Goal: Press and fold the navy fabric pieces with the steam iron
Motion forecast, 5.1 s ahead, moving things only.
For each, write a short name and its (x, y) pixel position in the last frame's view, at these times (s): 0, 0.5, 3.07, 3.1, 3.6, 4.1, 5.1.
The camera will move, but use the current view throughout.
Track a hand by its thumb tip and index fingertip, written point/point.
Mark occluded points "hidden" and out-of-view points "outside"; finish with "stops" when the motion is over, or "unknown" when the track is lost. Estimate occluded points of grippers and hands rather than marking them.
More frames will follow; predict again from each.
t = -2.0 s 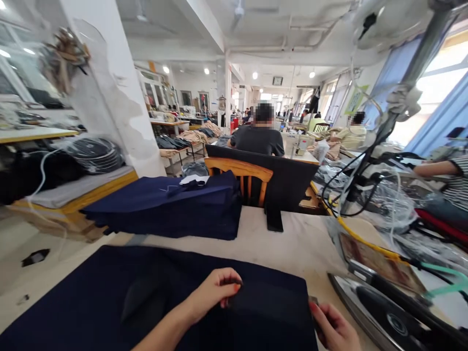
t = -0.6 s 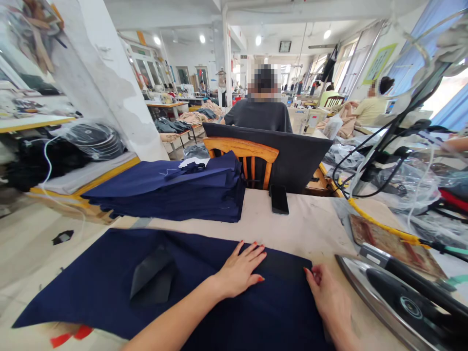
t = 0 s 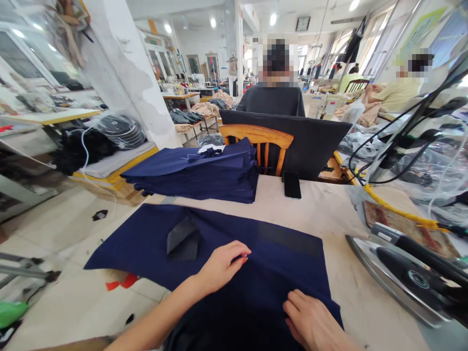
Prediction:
dark gray interfacing strip: hidden hidden (176, 239) (179, 239) (232, 245) (266, 244) (267, 244)
navy fabric panel: (245, 312) (267, 325) (217, 255) stops
left hand: (244, 258)/(252, 257) (257, 310)/(274, 299) (172, 229)/(180, 229) (176, 228)/(183, 230) (207, 230)/(211, 231) (270, 253)/(272, 227) (272, 229)/(270, 235)
right hand: (294, 317)/(289, 323) (297, 304)/(292, 310) unknown

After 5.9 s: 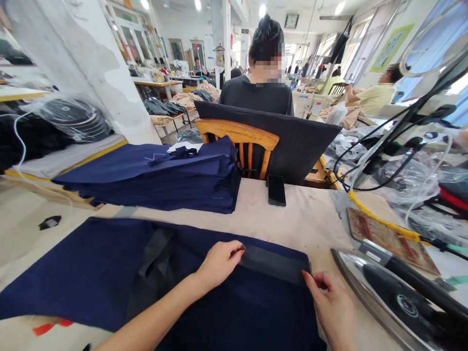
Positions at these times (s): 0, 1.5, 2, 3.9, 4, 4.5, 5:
dark gray interfacing strip: hidden hidden hidden (188, 243) (217, 278) (234, 295) (275, 277)
navy fabric panel: hidden outside outside (181, 302) stops
left hand: (244, 251)/(246, 256) (192, 291)/(195, 281) (139, 260)/(153, 248) (188, 256)/(197, 253) (202, 282)/(211, 276) (238, 306)/(245, 285) (245, 265)/(251, 255)
right hand: (307, 274)/(311, 285) outside (268, 343)/outside unknown

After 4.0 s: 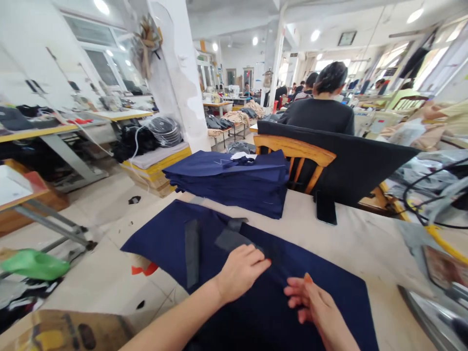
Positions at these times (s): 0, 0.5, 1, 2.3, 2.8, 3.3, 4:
dark gray interfacing strip: (273, 265) (288, 285) (327, 287) (326, 270) stops
left hand: (264, 263)/(269, 262) (295, 294)/(299, 280) (298, 264)/(303, 258) outside outside outside (316, 346)/(319, 323)
right hand: (304, 278)/(292, 285) (314, 292)/(312, 297) (371, 304)/(371, 314) outside outside outside outside

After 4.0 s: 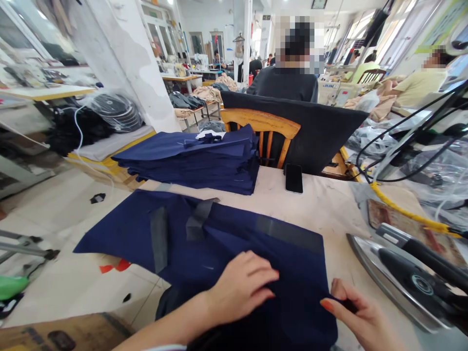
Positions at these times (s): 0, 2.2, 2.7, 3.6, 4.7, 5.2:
dark gray interfacing strip: (199, 218) (247, 244) (259, 282) (288, 234) stops
navy fabric panel: (263, 307) (214, 250) stops
left hand: (273, 297)/(277, 278) (251, 234)/(246, 243) (269, 268)/(275, 272) (262, 219)/(266, 210) (257, 332)/(254, 322) (271, 310)/(286, 341)

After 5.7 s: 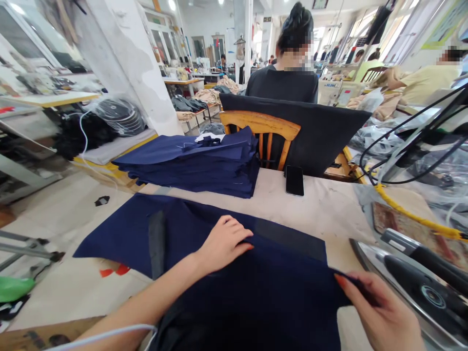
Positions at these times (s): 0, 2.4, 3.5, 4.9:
dark gray interfacing strip: (157, 243) (259, 309) (308, 341) (328, 315)
navy fabric panel: (256, 292) (201, 246) stops
left hand: (255, 248)/(255, 236) (248, 317)/(254, 275) outside/(338, 346) (340, 313)/(328, 326)
right hand: (341, 283)/(339, 274) (285, 293)/(281, 280) outside unknown

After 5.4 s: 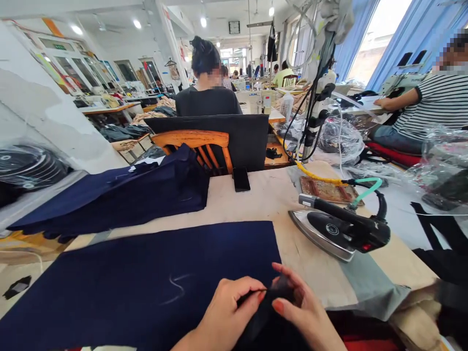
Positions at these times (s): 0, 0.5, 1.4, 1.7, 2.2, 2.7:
dark gray interfacing strip: (269, 297) (252, 305) (255, 302) (255, 279) (244, 230) (245, 232)
left hand: (264, 292)/(269, 304) (243, 287)/(246, 297) (252, 286)/(255, 301) (239, 280)/(242, 288) (219, 231)/(222, 220) (218, 233)/(219, 221)
right hand: (277, 304)/(273, 273) (273, 306)/(273, 310) unknown

